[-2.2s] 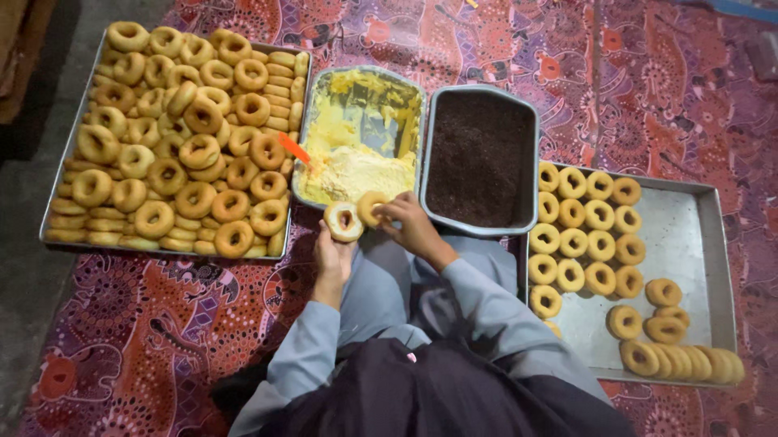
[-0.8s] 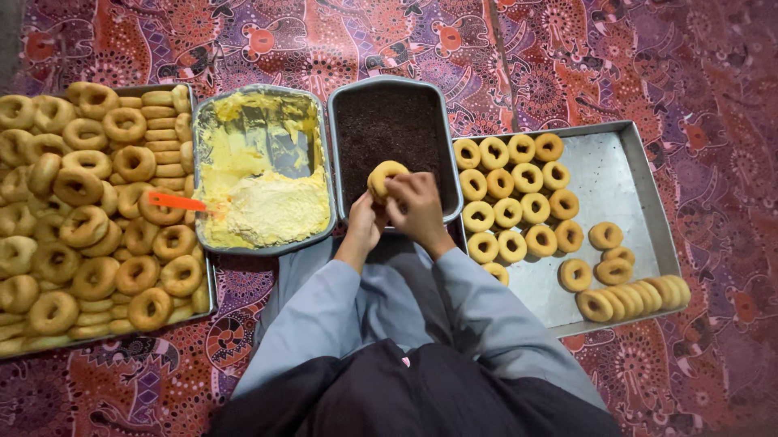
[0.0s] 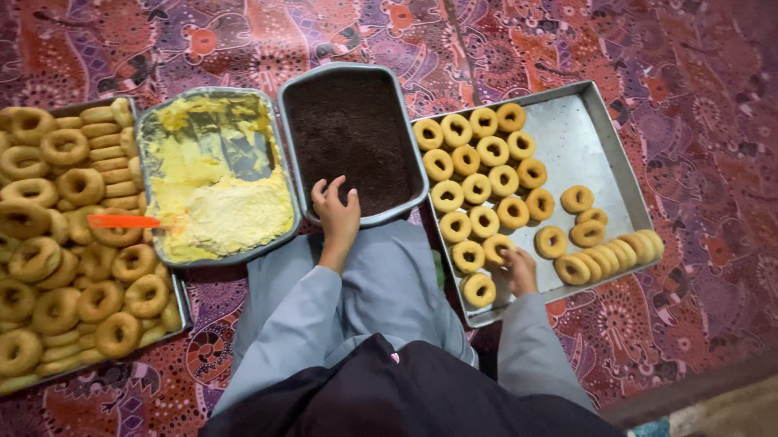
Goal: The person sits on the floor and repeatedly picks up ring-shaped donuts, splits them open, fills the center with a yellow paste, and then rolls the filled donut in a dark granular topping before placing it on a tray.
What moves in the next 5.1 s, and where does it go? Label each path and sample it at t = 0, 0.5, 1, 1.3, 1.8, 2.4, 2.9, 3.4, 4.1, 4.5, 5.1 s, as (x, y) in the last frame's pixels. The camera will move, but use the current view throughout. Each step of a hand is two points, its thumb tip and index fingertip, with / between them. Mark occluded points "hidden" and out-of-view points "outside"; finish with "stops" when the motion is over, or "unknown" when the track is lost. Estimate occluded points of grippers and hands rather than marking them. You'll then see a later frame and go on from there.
ring donut: (551, 242) (551, 242) (551, 242) (545, 242) (538, 216) (267, 264) (245, 267) (239, 265) (237, 260) (245, 258) (341, 195)
ring donut: (587, 233) (588, 233) (590, 224) (579, 232) (546, 211) (250, 234) (223, 248) (229, 225) (225, 226) (233, 254) (371, 190)
left hand: (353, 191)/(342, 177) (352, 198)/(341, 184) (347, 206)/(337, 193) (342, 210)/(332, 199) (365, 228)/(362, 219) (229, 264)/(246, 251) (203, 274)/(221, 254) (190, 278)/(213, 253) (190, 277)/(214, 251) (208, 268)/(230, 244) (332, 200)/(331, 194)
right hand: (503, 247)/(502, 242) (565, 240)/(589, 222) (551, 234)/(572, 219) (549, 224)/(570, 212) (531, 209)/(556, 205) (256, 253)/(245, 241) (230, 266)/(219, 258) (234, 246)/(221, 240) (233, 242)/(218, 233) (251, 269)/(230, 259) (372, 193)/(370, 186)

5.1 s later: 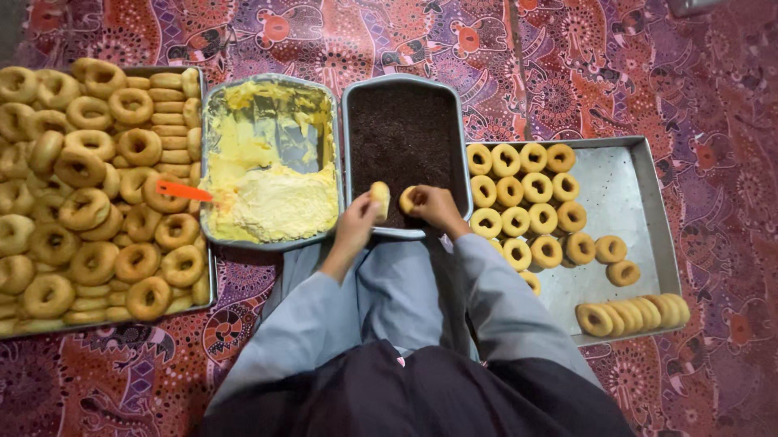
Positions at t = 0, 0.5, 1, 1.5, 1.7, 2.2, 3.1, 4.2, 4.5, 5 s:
ring donut: (379, 200) (387, 192) (408, 188) hidden hidden hidden hidden hidden hidden hidden
ring donut: (412, 200) (425, 185) (421, 183) (571, 278) (552, 276) stops
ring donut: (594, 319) (594, 319) (594, 319) (594, 319) (594, 319) (600, 301) (312, 262) (265, 252) (276, 248) (272, 245)
ring donut: (613, 318) (613, 318) (613, 318) (613, 318) (613, 318) (616, 302) (321, 253) (255, 245) (285, 204) (264, 237)
left hand: (376, 205)/(374, 198) (368, 189)/(383, 183) (394, 191)/(406, 186) (399, 203)/(391, 190) (399, 205)/(392, 191) (392, 211)/(386, 198) (295, 260)/(307, 240) (229, 256)/(251, 236) (237, 257)/(257, 238) (241, 253)/(262, 232)
right hand: (414, 204)/(413, 196) (436, 189)/(434, 176) (432, 188)/(436, 177) (577, 273)/(583, 273) (560, 271)/(559, 269) (597, 300)/(627, 305) (322, 272)/(317, 254) (263, 258)/(255, 246) (275, 223)/(270, 209) (270, 259)/(259, 245)

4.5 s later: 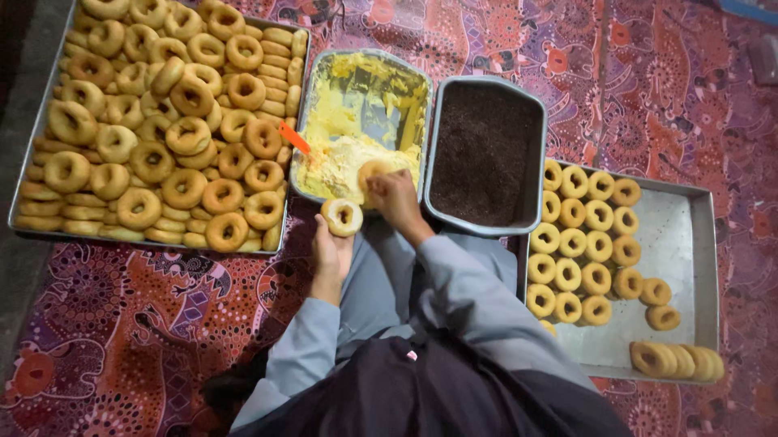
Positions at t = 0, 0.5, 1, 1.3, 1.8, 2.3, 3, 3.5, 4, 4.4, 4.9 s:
ring donut: (342, 218) (343, 214) (397, 204) (474, 190) (473, 190) hidden hidden hidden hidden hidden hidden
ring donut: (373, 177) (357, 202) (451, 181) (496, 184) (498, 179) (524, 208) (620, 312) stops
ring donut: (647, 357) (647, 357) (647, 357) (647, 357) (647, 357) (647, 357) (647, 357) (654, 351) (567, 254) (520, 325) (520, 325)
ring donut: (665, 359) (665, 359) (665, 359) (665, 359) (665, 359) (665, 359) (665, 359) (660, 355) (546, 238) (525, 235) (521, 228)
left hand: (315, 217)/(334, 204) (324, 214)/(344, 199) (377, 199)/(393, 190) (475, 204)/(466, 197) (456, 180)/(470, 180) (484, 184)/(473, 174) (491, 182)/(510, 189) (484, 186)/(493, 188) (498, 213)/(505, 200) (439, 219)/(472, 216) (457, 240)/(454, 230)
right hand: (367, 192)/(365, 178) (365, 224)/(361, 208) (455, 190)/(459, 182) (501, 187)/(504, 182) (508, 197)/(511, 184) (546, 218)/(534, 210) (654, 313)/(637, 319) (676, 353)/(703, 353) (541, 252)/(577, 237) (564, 253)/(578, 229) (549, 240)/(563, 219)

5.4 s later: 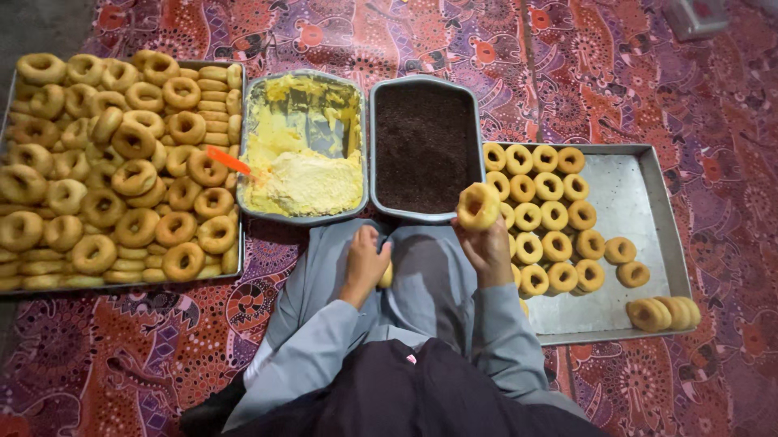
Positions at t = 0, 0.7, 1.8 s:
ring donut: (384, 272) (327, 239) (249, 225)
ring donut: (478, 206) (407, 214) (307, 184)
left hand: (392, 246)/(377, 240) (341, 231)/(341, 227) (257, 230)/(279, 217)
right hand: (485, 201)/(476, 192) (426, 185)/(399, 193) (311, 192)/(300, 183)

